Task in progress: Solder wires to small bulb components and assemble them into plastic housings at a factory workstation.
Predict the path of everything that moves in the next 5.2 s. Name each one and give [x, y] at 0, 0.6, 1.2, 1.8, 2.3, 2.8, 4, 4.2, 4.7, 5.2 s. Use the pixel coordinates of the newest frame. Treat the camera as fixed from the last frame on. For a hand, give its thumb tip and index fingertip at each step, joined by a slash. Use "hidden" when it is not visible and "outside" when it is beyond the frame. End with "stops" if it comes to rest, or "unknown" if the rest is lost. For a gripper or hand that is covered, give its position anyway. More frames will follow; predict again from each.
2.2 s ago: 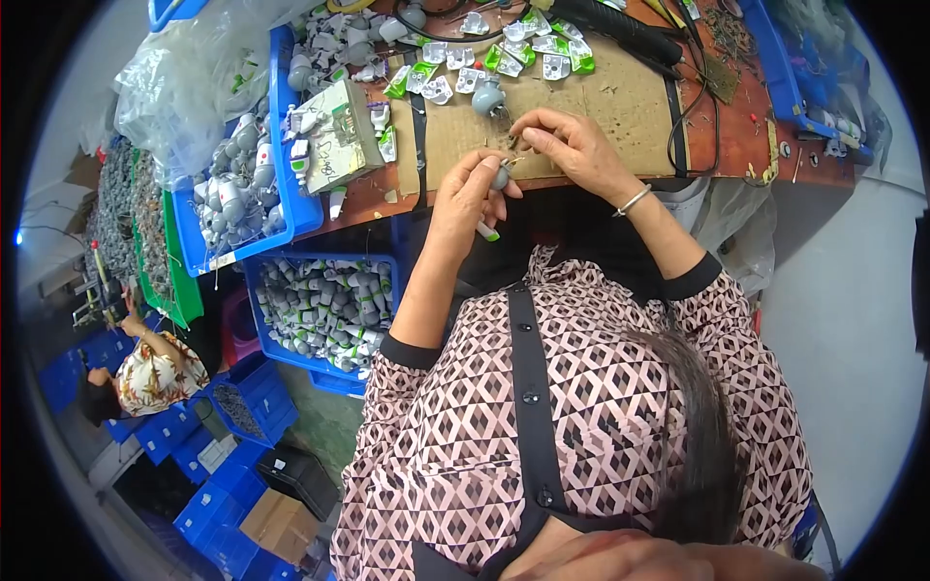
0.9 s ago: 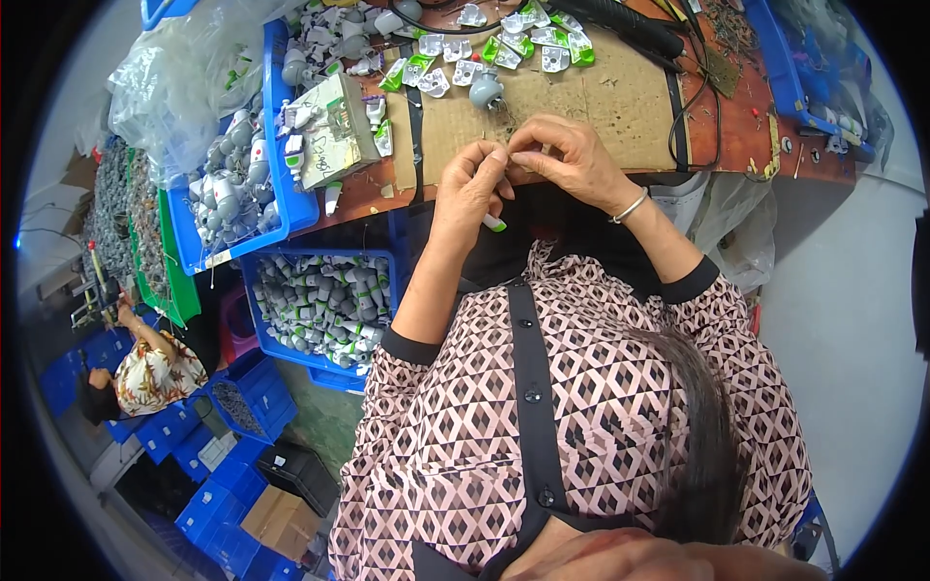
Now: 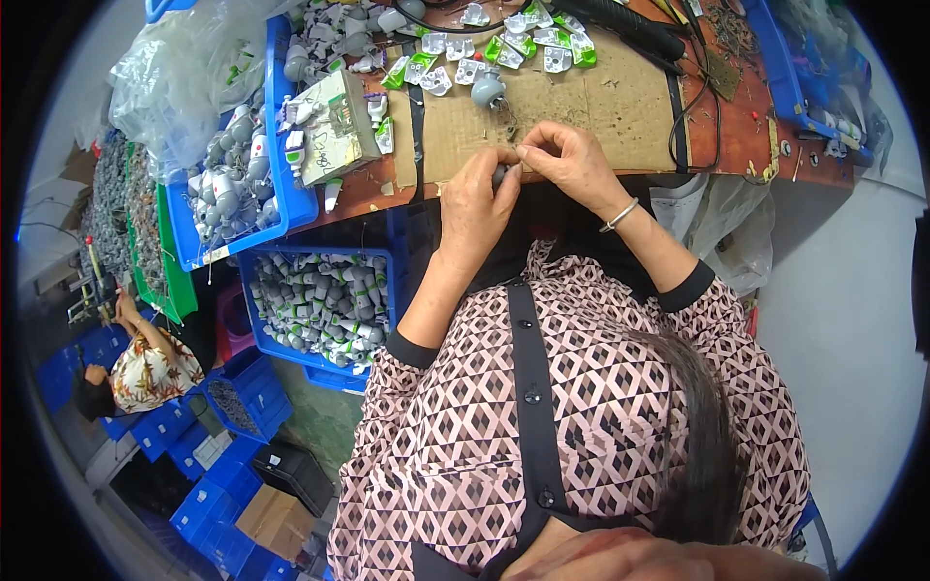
soldering iron with grey and black handle: [689, 13] [689, 13] [689, 13] [689, 13] [689, 13] [668, 0] [736, 67] [619, 116] [577, 122] [583, 122]
grey wired bulb with green-white housing: [500, 174] [483, 174] [480, 178] hidden hidden hidden hidden hidden hidden hidden
left hand: [515, 167]/[509, 160] [506, 159]/[507, 163] [503, 168]/[496, 166] [522, 158]/[521, 151] [524, 153]/[525, 146] [512, 158]/[511, 151] [527, 156]/[524, 149] [520, 145]/[518, 141] [521, 146]/[519, 139] [531, 146]/[532, 139]
right hand: [519, 150]/[523, 153] [520, 157]/[519, 143] [514, 158]/[522, 148] [540, 130]/[534, 112] [562, 108]/[557, 86] outside [697, 106]/[708, 90] [595, 153]/[582, 152] [573, 163]/[556, 158] [578, 166]/[564, 161]

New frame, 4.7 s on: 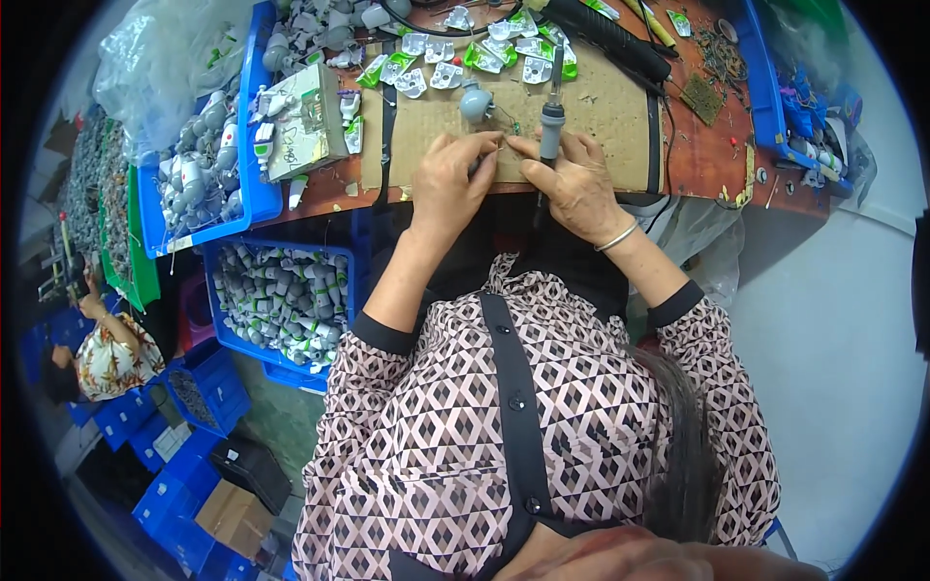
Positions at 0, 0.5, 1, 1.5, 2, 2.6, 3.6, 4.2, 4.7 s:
soldering iron with grey and black handle: [551, 135] [557, 136] [606, 181] [587, 196] [591, 191] [532, 104] [543, 122] [606, 150] [617, 182]
left hand: [492, 154]/[490, 147] [502, 155]/[504, 148] [501, 151]/[501, 150] [502, 147]/[503, 144] [502, 146]/[502, 143] [504, 159]/[502, 153] [503, 165]/[503, 166] [491, 151]/[492, 146] [506, 146]/[506, 143]
right hand: [543, 175]/[526, 169] [548, 178]/[533, 173] [571, 267]/[587, 225] [576, 240]/[577, 220] [575, 233]/[573, 219] [524, 159]/[519, 149] [527, 168]/[528, 160] [569, 205]/[587, 175] [588, 227]/[602, 208]

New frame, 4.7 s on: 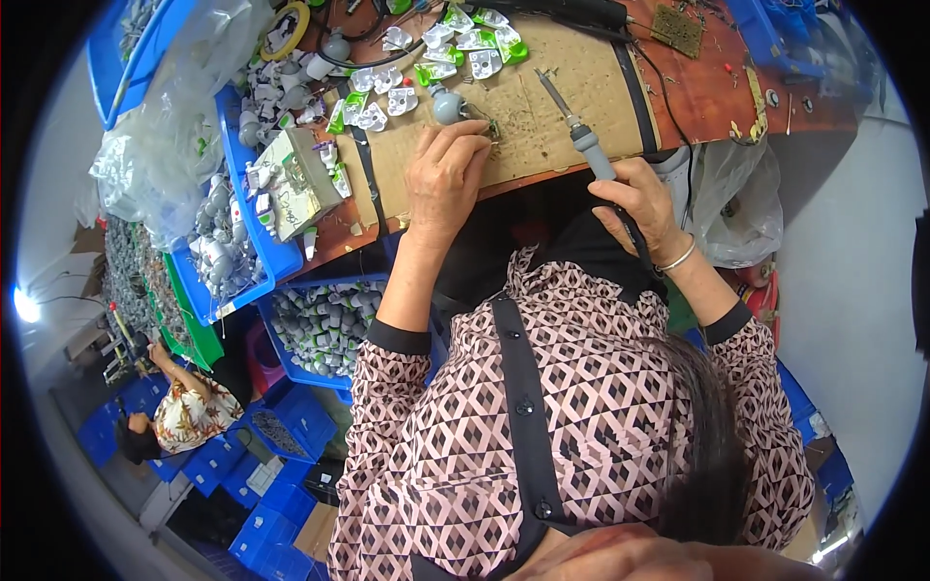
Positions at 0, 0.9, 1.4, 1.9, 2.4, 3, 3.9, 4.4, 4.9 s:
soldering iron with grey and black handle: [596, 157] [568, 202] [565, 196] [573, 189] [578, 187] [580, 187] [583, 185] [593, 180] [630, 95]
grey wired bulb with green-white housing: hidden [466, 159] [478, 155] stops
right hand: [592, 207]/[593, 186] [585, 233]/[577, 217] [585, 229]/[577, 210] [591, 222]/[589, 195] [602, 212]/[594, 189] [606, 209]/[597, 187] [610, 210]/[599, 187] [622, 210]/[611, 182] [624, 151]/[629, 113]

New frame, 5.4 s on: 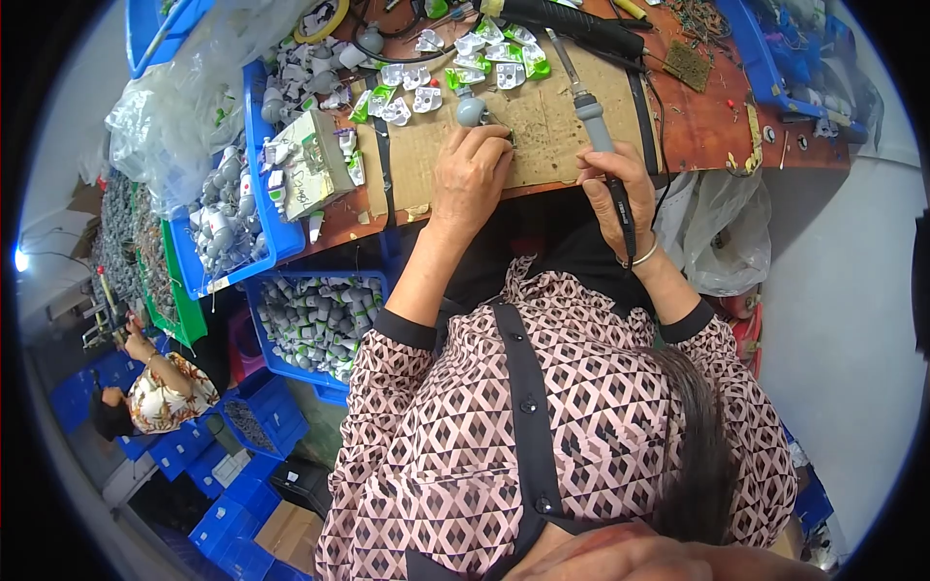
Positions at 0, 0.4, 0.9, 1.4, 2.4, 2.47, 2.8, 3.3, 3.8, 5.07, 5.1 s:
soldering iron with grey and black handle: [596, 129] [611, 121] [581, 105] [640, 104] [558, 141] [558, 130] [543, 43] [542, 104] [521, 130] [535, 145] [539, 150]
grey wired bulb with green-white housing: [486, 157] [481, 153] [515, 145] [476, 127] [507, 139] [505, 136] [493, 92] [502, 109] stops
round grey bulb with wires: [469, 112] [469, 112] [470, 106] [470, 117] [471, 139] [469, 139] [470, 161] [448, 172] [457, 156] stops
left hand: [506, 155]/[503, 149] [478, 170]/[470, 136] [480, 144]/[474, 127] [453, 100]/[457, 81] [482, 147]/[468, 111] [480, 148]/[466, 112] [487, 173]/[473, 138] [461, 174]/[460, 150] [465, 153]/[459, 149] [470, 157]/[468, 156] [470, 157]/[468, 156]
right hand: [583, 182]/[588, 154] [582, 175]/[591, 152] [525, 171]/[549, 143] [589, 143]/[619, 121] [517, 190]/[519, 172] [522, 185]/[522, 167] [524, 101]/[520, 80] [522, 158]/[517, 150] [523, 177]/[510, 169] [520, 231]/[527, 194] [528, 237]/[534, 196]

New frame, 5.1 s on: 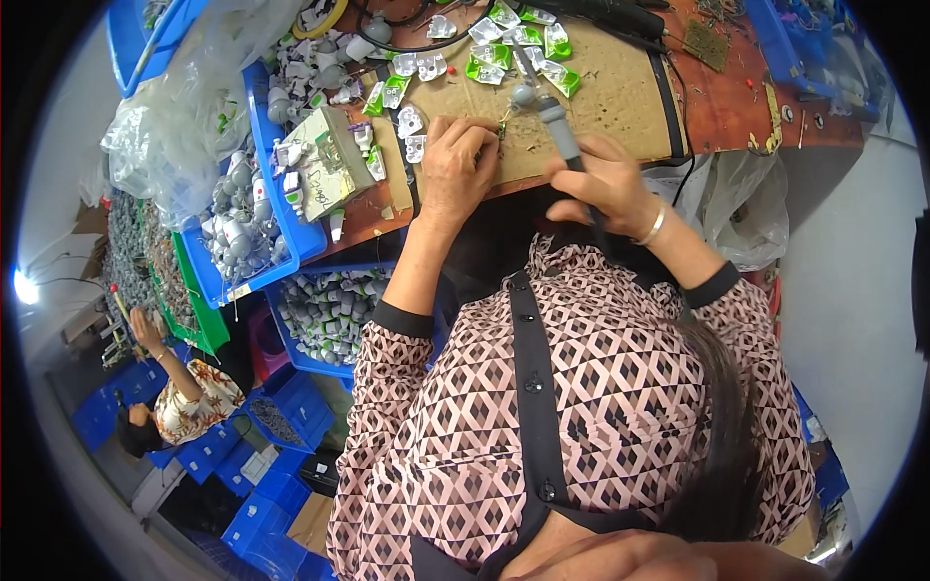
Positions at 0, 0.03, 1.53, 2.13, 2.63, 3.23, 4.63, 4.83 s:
soldering iron with grey and black handle: [561, 132] [566, 138] [577, 141] [516, 134] stops
right hand: [551, 219]/[557, 182] [559, 226]/[563, 184] [563, 199]/[558, 183] [530, 173]/[519, 167] stops

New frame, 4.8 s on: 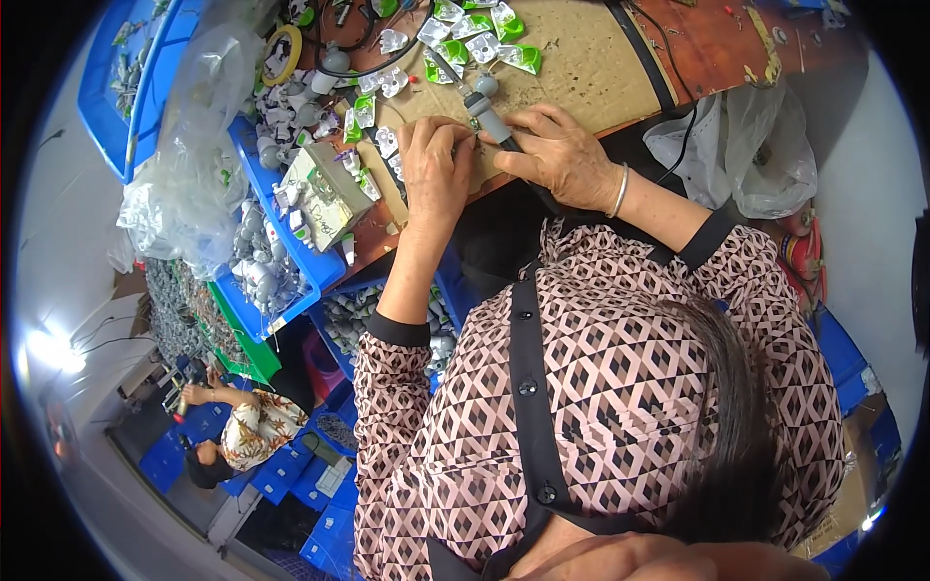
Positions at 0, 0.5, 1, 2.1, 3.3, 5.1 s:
soldering iron with grey and black handle: [491, 122] [490, 125] [493, 126] [494, 127] [493, 123] [512, 127]
round grey bulb with wires: hidden [460, 149] [461, 153] [461, 153] hidden [474, 163]
right hand: [519, 162]/[504, 158] [518, 162]/[505, 159] [519, 163]/[507, 160] [520, 164]/[504, 160] [519, 160]/[507, 156] [531, 173]/[522, 165]

